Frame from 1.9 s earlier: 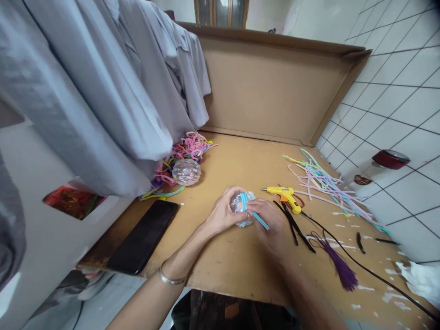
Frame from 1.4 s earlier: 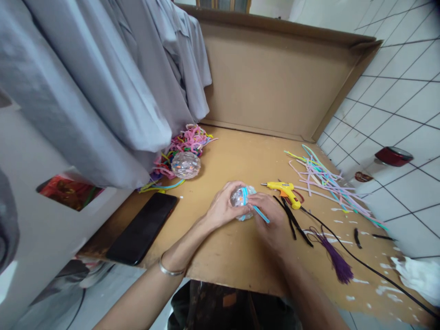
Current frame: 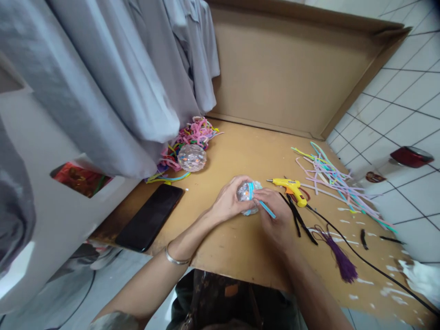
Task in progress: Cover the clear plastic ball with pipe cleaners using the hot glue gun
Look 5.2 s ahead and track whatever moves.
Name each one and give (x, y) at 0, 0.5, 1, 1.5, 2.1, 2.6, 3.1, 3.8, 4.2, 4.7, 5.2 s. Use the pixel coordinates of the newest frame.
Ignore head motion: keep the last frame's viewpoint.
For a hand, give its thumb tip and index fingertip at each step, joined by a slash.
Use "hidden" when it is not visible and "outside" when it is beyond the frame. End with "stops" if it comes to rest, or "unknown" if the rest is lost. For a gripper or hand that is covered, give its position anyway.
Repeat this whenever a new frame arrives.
clear plastic ball: (250, 197) (250, 199) (249, 197) (251, 197) (251, 197) (251, 195) (253, 198) (250, 193) (251, 194) (255, 201) (259, 205)
light blue pipe cleaner: (253, 193) (254, 195) (253, 192) (254, 193) (253, 193) (254, 193) (255, 193) (249, 187) (246, 187) (250, 195) (258, 206)
left hand: (256, 203)/(253, 184) (256, 203)/(254, 184) (255, 203)/(252, 184) (256, 202)/(253, 184) (256, 202)/(256, 186) (255, 221)/(257, 186) (254, 212)/(257, 185) (255, 208)/(249, 180) (257, 208)/(247, 179) (259, 216)/(253, 183) (262, 230)/(265, 193)
right hand: (258, 202)/(250, 199) (260, 202)/(250, 199) (258, 201)/(250, 199) (259, 201)/(250, 198) (257, 201)/(249, 197) (258, 203)/(251, 199) (260, 202)/(253, 199) (275, 213)/(274, 199) (275, 199)/(270, 189) (270, 190)/(261, 184) (277, 191)/(261, 187)

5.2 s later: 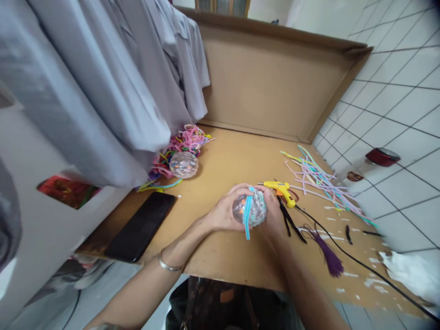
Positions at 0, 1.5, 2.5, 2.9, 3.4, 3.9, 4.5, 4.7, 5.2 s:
clear plastic ball: (250, 208) (244, 203) (241, 201) (239, 202) (241, 203) (243, 204) (243, 204) (248, 205) (254, 211)
light blue pipe cleaner: (248, 209) (245, 194) (244, 196) (241, 194) (242, 194) (246, 198) (244, 200) (249, 208) (256, 215)
left hand: (253, 233)/(255, 197) (247, 218)/(243, 188) (245, 218)/(244, 189) (244, 214)/(242, 188) (244, 217)/(243, 189) (244, 220)/(248, 192) (245, 220)/(247, 191) (247, 223)/(253, 200) (249, 226)/(260, 215)
right hand: (265, 194)/(252, 191) (258, 199)/(253, 191) (254, 205)/(247, 203) (252, 205)/(244, 195) (251, 203)/(250, 194) (253, 205)/(245, 205) (256, 209)/(247, 197) (266, 200)/(260, 189) (270, 190)/(253, 193)

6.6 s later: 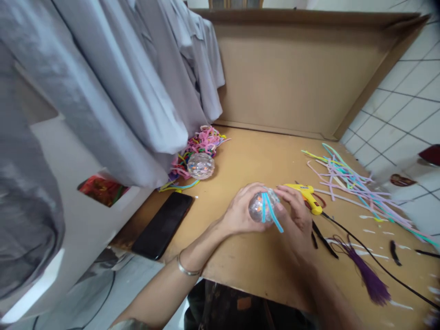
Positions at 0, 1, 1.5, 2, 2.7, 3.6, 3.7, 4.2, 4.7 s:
clear plastic ball: (265, 207) (262, 207) (265, 207) (272, 214) (271, 219) (260, 207) stops
light blue pipe cleaner: (266, 204) (264, 201) (259, 210) (265, 220) (269, 222) (262, 200) stops
left hand: (267, 226)/(267, 193) (265, 222)/(266, 194) (272, 234)/(265, 194) (270, 238)/(273, 210) (270, 242)/(275, 207) (264, 225)/(263, 194) (263, 224)/(263, 195) (266, 226)/(266, 197) (266, 228)/(266, 195)
right hand: (276, 206)/(271, 194) (276, 218)/(273, 200) (295, 198)/(280, 188) (297, 196)/(272, 192) (292, 197)/(270, 201) (268, 209)/(269, 197) (267, 210)/(268, 195) (269, 209)/(264, 202) (274, 207)/(266, 207)

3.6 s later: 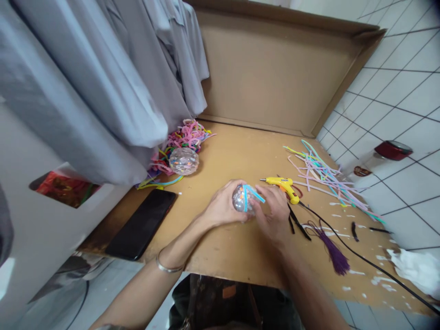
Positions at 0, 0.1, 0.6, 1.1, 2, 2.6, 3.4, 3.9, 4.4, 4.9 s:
clear plastic ball: (245, 199) (245, 199) (247, 201) (246, 201) (246, 202) (248, 202) (248, 205) (248, 207) (242, 197) (243, 199)
left hand: (248, 216)/(247, 187) (247, 215)/(247, 187) (250, 217)/(250, 189) (250, 218)/(250, 188) (251, 223)/(252, 188) (251, 221)/(249, 188) (251, 224)/(254, 191) (248, 220)/(251, 191) (248, 208)/(241, 181) (249, 211)/(242, 183)
right hand: (252, 200)/(252, 189) (251, 201)/(252, 187) (253, 200)/(248, 194) (257, 198)/(249, 198) (249, 192)/(246, 195) (257, 192)/(254, 188) (255, 196)/(250, 193) (255, 195)/(248, 195) (284, 178)/(287, 175) (277, 186)/(289, 187)

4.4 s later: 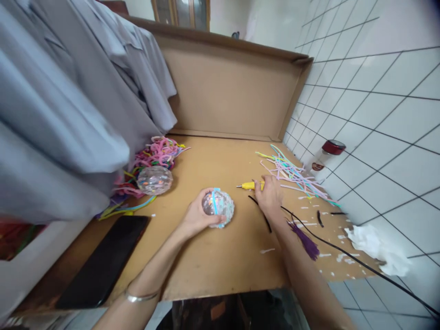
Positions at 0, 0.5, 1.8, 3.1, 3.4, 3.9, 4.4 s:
yellow hot glue gun: (256, 186) (255, 189) (247, 186) stops
right hand: (256, 183)/(259, 180) (252, 192)/(263, 191) (247, 193)/(252, 193) (249, 194)/(255, 199) stops

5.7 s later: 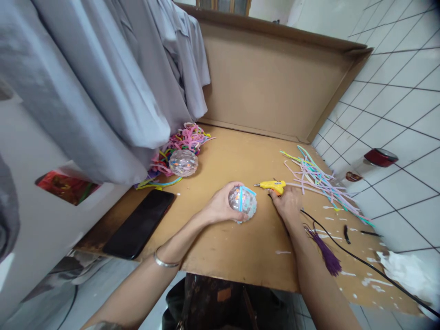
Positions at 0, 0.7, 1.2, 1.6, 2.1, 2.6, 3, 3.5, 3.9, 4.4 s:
light blue pipe cleaner: (242, 193) (243, 194) (244, 197) (244, 198) (244, 197) (245, 199) (245, 199) (246, 200) (245, 199) (245, 203)
right hand: (271, 188)/(279, 192) (254, 196)/(248, 196) (252, 201)/(247, 201) (251, 204)/(246, 203) (248, 206)/(245, 204) (251, 204)/(244, 203) (251, 204)/(245, 202) (252, 204)/(245, 200) (250, 204)/(244, 202) (254, 206)/(244, 205)

